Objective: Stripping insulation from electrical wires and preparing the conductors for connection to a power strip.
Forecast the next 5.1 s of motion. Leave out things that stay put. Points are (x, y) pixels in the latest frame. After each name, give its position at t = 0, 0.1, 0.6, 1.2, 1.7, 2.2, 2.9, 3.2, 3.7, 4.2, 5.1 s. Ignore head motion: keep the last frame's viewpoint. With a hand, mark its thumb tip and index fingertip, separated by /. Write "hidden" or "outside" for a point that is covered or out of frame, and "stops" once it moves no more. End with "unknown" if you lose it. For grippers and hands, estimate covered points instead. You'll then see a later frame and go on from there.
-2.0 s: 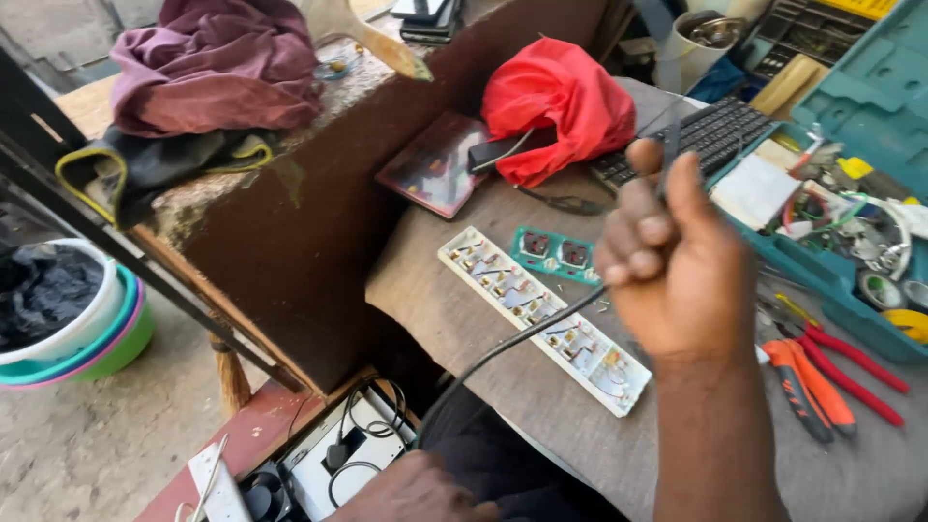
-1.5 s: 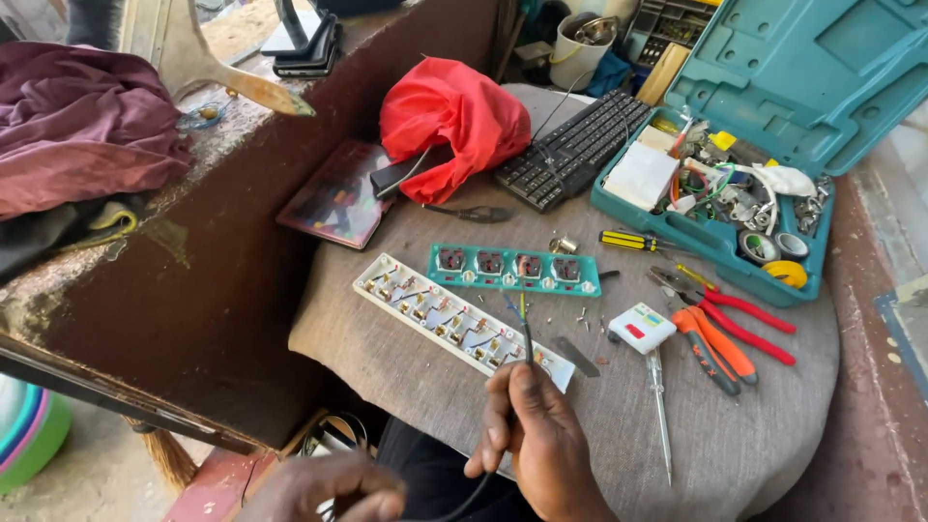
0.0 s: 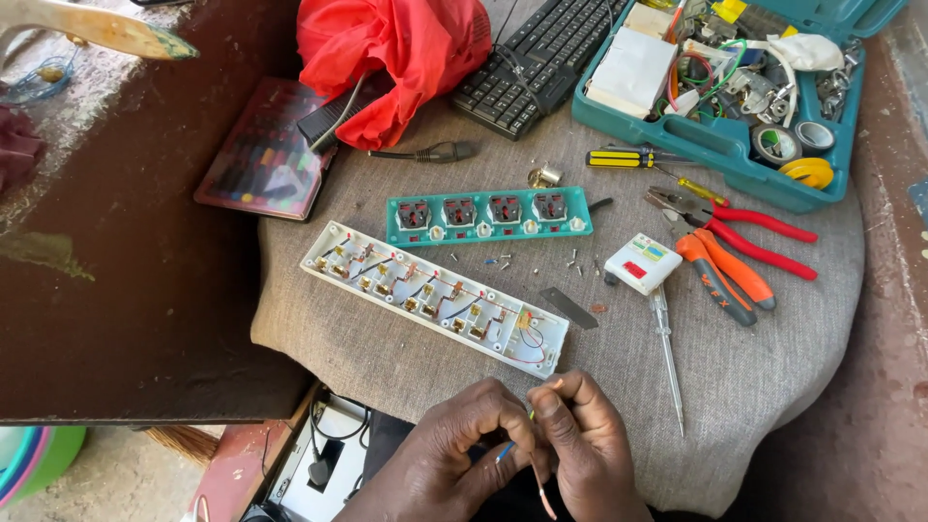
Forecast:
black power cable with exposed coloured wires: (528, 442) (526, 436) (495, 436) (499, 450) (472, 435) (480, 430) (486, 421) (484, 422) (488, 423) (492, 423) (503, 418)
left hand: (529, 451)/(525, 461) (526, 444)/(518, 452) (502, 437)/(500, 450) (502, 429)/(481, 496) (460, 386)/(496, 446) (471, 430)/(500, 402) (484, 425)/(484, 403) (481, 423)/(478, 408) (485, 424)/(485, 405) (489, 424)/(493, 400) (500, 421)/(501, 413)
right hand: (541, 398)/(536, 405) (537, 396)/(535, 390) (518, 441)/(521, 448) (520, 477)/(515, 474) (521, 452)/(527, 464) (530, 426)/(513, 436) (535, 418)/(514, 426) (540, 424)/(517, 435) (538, 422)/(520, 434) (543, 420)/(520, 421) (523, 424)/(519, 413)

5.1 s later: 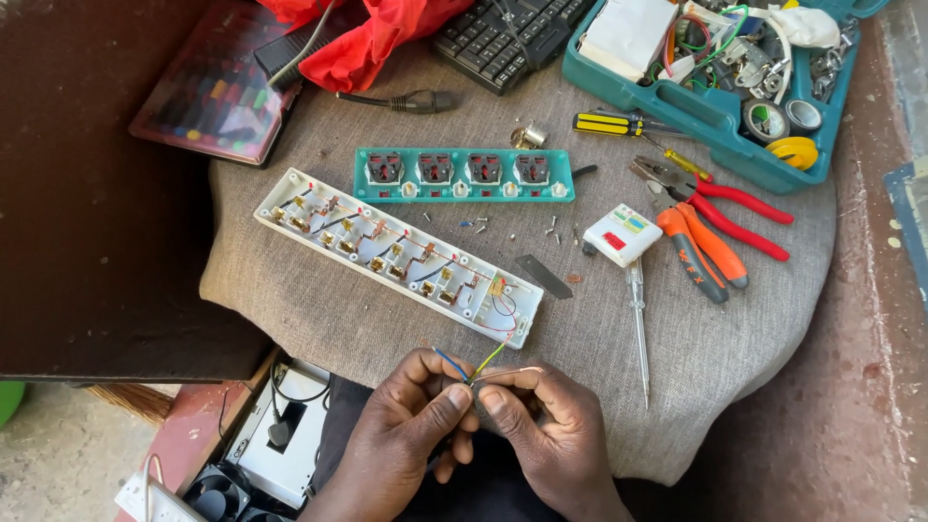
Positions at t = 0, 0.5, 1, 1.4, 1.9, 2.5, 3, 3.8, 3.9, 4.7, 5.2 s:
black power cable with exposed coloured wires: (468, 389) (479, 393) (428, 336) (438, 335) (438, 335) (440, 340) (452, 342) (461, 344) stops
flat metal utility blade: (544, 277) (544, 277) (544, 277) (546, 276) (540, 320) (506, 337) (480, 349) (477, 334) stops
left hand: (465, 391)/(466, 383) (468, 404)/(494, 407) (426, 369)/(445, 323) (440, 362)/(457, 326) (439, 362)/(458, 326) (438, 362)/(460, 324) (446, 369)/(464, 328) (455, 373)/(465, 331) stops
right hand: (489, 395)/(485, 384) (516, 384)/(499, 375) (596, 293)/(591, 267) (550, 286)/(554, 277) (542, 345)/(532, 304) (474, 381)/(469, 341) (490, 358)/(470, 361) (483, 354)/(475, 346) stops

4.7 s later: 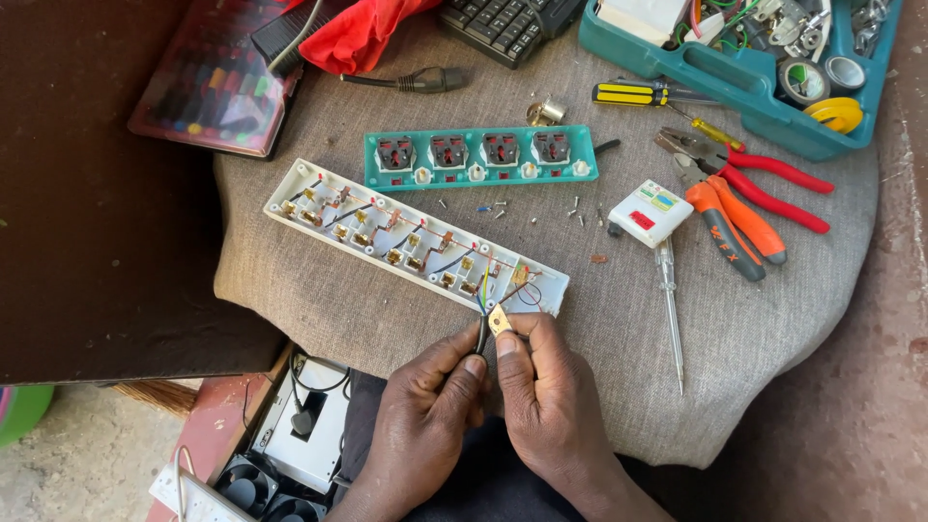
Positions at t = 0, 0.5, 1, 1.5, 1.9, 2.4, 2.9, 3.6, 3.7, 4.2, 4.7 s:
black power cable with exposed coloured wires: (483, 335) (482, 336) (480, 335) (479, 334) (478, 335) (473, 327) (484, 345) (490, 393) (489, 393) (477, 413) (480, 396)
flat metal utility blade: (500, 322) (498, 324) (496, 326) (495, 331) (491, 336) (511, 337) (588, 306) (598, 315) stops
left hand: (479, 363)/(489, 322) (481, 363)/(490, 318) (479, 361)/(490, 315) (478, 360)/(490, 314) (478, 359)/(487, 313) (470, 353)/(487, 316) (488, 357)/(482, 376) (498, 398)/(492, 420) (488, 390)/(486, 422) (468, 373)/(482, 392) (474, 385)/(477, 383)
right hand: (507, 342)/(501, 336) (505, 344)/(498, 341) (502, 346)/(497, 338) (500, 352)/(495, 344) (496, 358)/(491, 350) (518, 358)/(510, 341) (573, 311)/(597, 271) (505, 399)/(485, 379) (507, 401)/(486, 392) (520, 440)/(493, 429) (547, 351)/(495, 378)

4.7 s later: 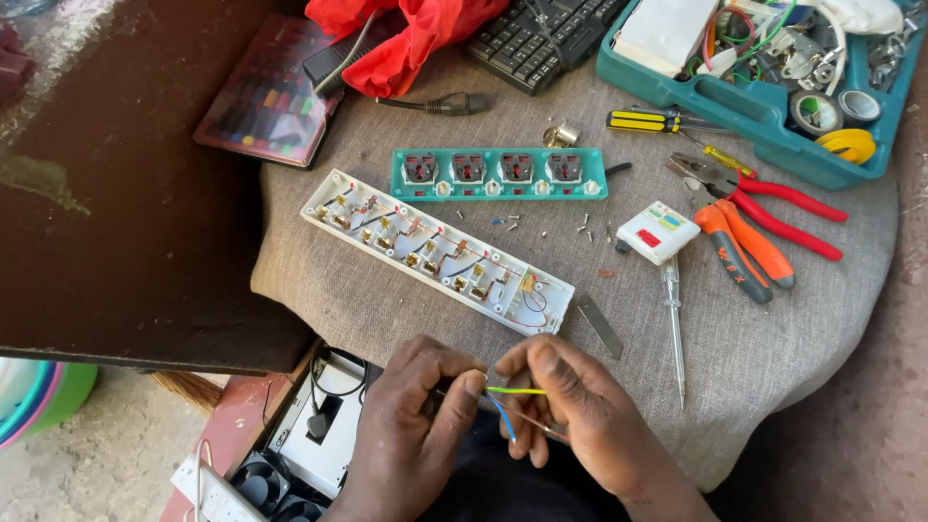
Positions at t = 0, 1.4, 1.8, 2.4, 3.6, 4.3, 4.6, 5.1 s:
black power cable with exposed coloured wires: (481, 391) (479, 347) (530, 314) (516, 323) (540, 353) (596, 394) (600, 391) (592, 399)
left hand: (476, 378)/(480, 379) (469, 303)/(463, 351) (512, 337)/(525, 336) (546, 339)/(531, 316) (541, 375)/(542, 397) (589, 419)/(585, 426) (602, 418)/(588, 423) (573, 346)/(580, 312)
right hand: (546, 354)/(499, 380) (492, 363)/(504, 381) (545, 340)/(549, 362) (514, 363)/(515, 366) (648, 343)/(614, 325) (631, 385)/(610, 367) (621, 368)/(612, 356) (602, 368)/(599, 358)

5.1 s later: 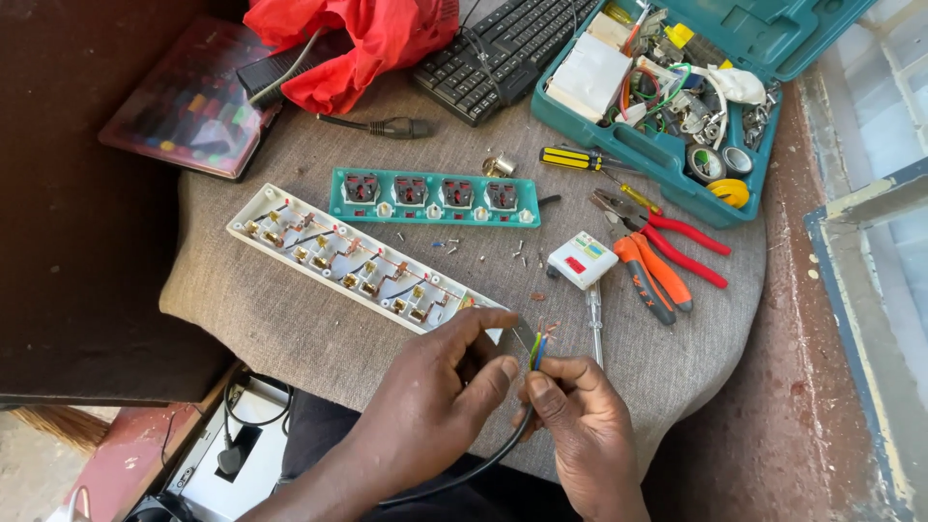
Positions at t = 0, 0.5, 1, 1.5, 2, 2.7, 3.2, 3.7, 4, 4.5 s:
black power cable with exposed coloured wires: (528, 413) (541, 399) (516, 372) (503, 367) (506, 361) (510, 370) (471, 355) stops
flat metal utility blade: (525, 335) (525, 335) (525, 335) (525, 335) (525, 335) (525, 335) (525, 335) (555, 357) (500, 359) (490, 356)
left hand: (512, 362)/(519, 330) (505, 364)/(507, 371) (460, 360)/(470, 359) (469, 352)/(462, 338) (466, 354)/(451, 359) (487, 396)/(499, 376) (458, 376)/(485, 375) (461, 374)/(480, 372) (462, 379)/(481, 372) (465, 380)/(474, 381)
right hand: (537, 383)/(534, 373) (555, 364)/(546, 362) (517, 341)/(512, 330) (501, 339)/(507, 341) (519, 349)/(520, 336) (538, 356)/(541, 338) (554, 330)/(562, 308) (531, 359)/(529, 357) (502, 371)/(491, 366) (493, 365)/(483, 362)

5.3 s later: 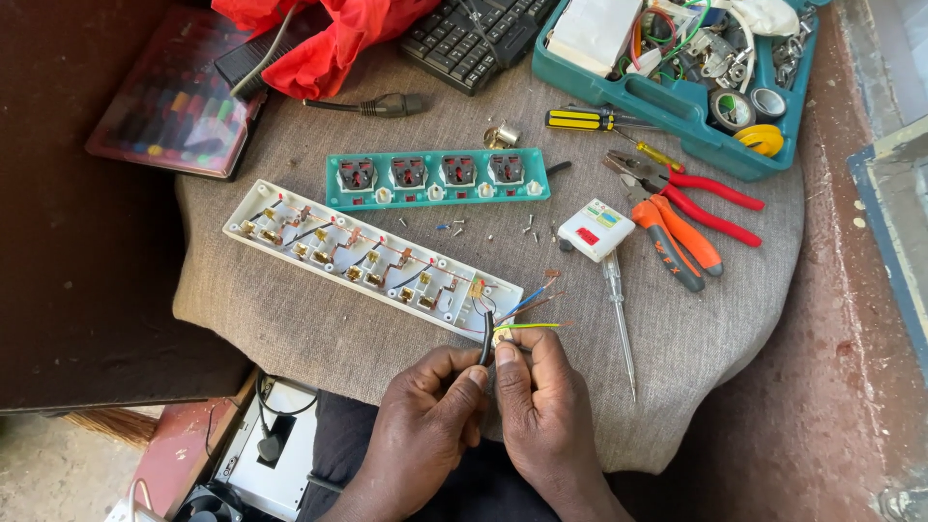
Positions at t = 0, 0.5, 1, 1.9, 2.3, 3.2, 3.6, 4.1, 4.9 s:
black power cable with exposed coloured wires: (486, 347) (487, 349) (486, 349) (483, 349) (481, 347) (484, 343) (495, 357) (463, 362) (368, 382)
flat metal utility blade: (503, 336) (503, 342) (501, 344) (497, 351) (495, 354) (563, 329) (566, 333) stops
left hand: (485, 372)/(494, 373) (484, 373)/(494, 378) (484, 372)/(495, 379) (479, 372)/(494, 374) (478, 370)/(493, 375) (476, 367)/(494, 358) (488, 383)/(498, 379) (465, 359)/(460, 387) (352, 330)/(355, 367)
right hand: (505, 353)/(505, 347) (505, 356)/(504, 355) (501, 360)/(496, 361) (496, 369)/(493, 361) (495, 372)/(491, 365) (547, 341)/(566, 296) (551, 344)/(526, 330) (514, 336)/(497, 327) (420, 396)/(397, 407)

